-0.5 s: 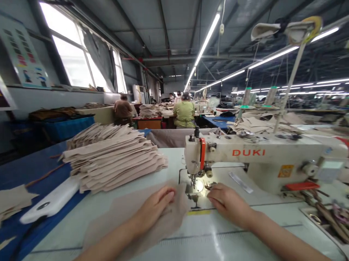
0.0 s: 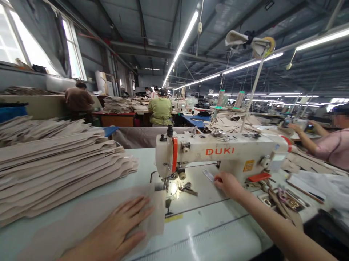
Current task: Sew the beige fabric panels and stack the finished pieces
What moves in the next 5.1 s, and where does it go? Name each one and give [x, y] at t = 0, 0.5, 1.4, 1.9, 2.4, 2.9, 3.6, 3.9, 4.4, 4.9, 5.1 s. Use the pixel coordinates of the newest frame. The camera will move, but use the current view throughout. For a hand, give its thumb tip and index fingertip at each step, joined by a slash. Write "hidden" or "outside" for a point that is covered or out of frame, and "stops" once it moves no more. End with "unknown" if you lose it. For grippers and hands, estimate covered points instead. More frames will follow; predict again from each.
beige fabric panel with zipper: [98, 228] [94, 232] [92, 233] [87, 242] [90, 241] [86, 241] [88, 235] [89, 235] [90, 236] [101, 227] [107, 219]
small white label: [210, 176] [207, 179] [198, 187] [147, 204] [160, 207] [157, 210] [157, 208] [157, 208] [156, 206] hidden hidden
left hand: [140, 233]/[152, 209] [142, 235]/[152, 209] [155, 227]/[168, 204] [137, 203]/[144, 205] [144, 209]/[156, 212] [149, 208]/[153, 214] [146, 210]/[153, 212] [145, 210]/[155, 210] [145, 213]/[155, 211] [153, 211]/[163, 204] [157, 207]/[166, 200]

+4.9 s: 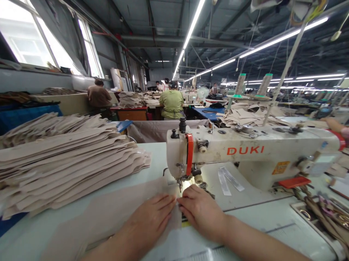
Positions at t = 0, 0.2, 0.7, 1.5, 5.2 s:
beige fabric panel with zipper: [116, 225] [121, 217] [125, 210] [122, 203] hidden
left hand: [167, 212]/[177, 203] [171, 207]/[180, 199] [171, 200]/[181, 194] [173, 193]/[179, 188] unknown
right hand: [181, 207]/[178, 207] [183, 203]/[182, 203] [184, 198]/[184, 200] [184, 200]/[184, 203] unknown

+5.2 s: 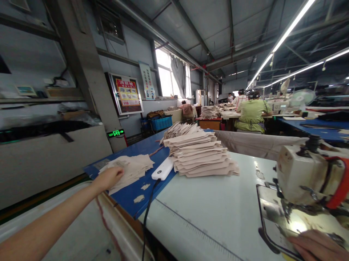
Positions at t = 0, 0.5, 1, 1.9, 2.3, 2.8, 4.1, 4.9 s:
beige fabric panel with zipper: [125, 169] [125, 169] [131, 164] [219, 202] [228, 205] [225, 212] [229, 204] [230, 203]
small white label: hidden hidden hidden outside outside [320, 251] [281, 220] [262, 207]
left hand: [127, 175]/[123, 177] [126, 169]/[122, 172] [163, 150]/[164, 150] [250, 225]/[253, 209] [260, 220]/[262, 204] [308, 245]/[316, 256] [270, 214]/[277, 223] [266, 217]/[277, 227]

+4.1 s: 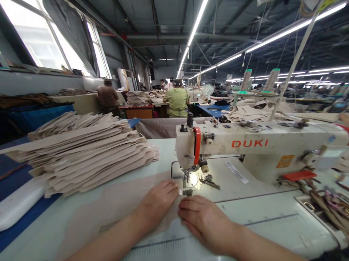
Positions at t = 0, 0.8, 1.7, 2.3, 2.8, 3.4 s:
beige fabric panel with zipper: [123, 213] [126, 210] [128, 210] [141, 194] [142, 192] [142, 189]
small white label: [179, 193] [167, 190] [160, 190] [165, 180] [166, 179] [165, 176]
left hand: [173, 192]/[179, 196] [172, 196]/[180, 198] [178, 202]/[183, 193] [183, 189]/[189, 184] [185, 190]/[189, 183] [182, 185]/[188, 181]
right hand: [182, 223]/[176, 221] [183, 221]/[177, 220] [186, 199]/[187, 198] [192, 189]/[192, 193] stops

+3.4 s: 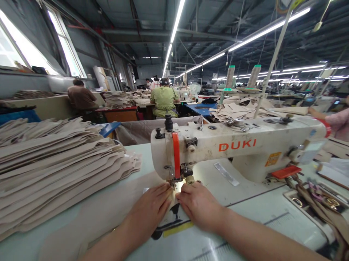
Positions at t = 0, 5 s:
right hand: [178, 200]/[180, 204] [179, 222]/[178, 219]

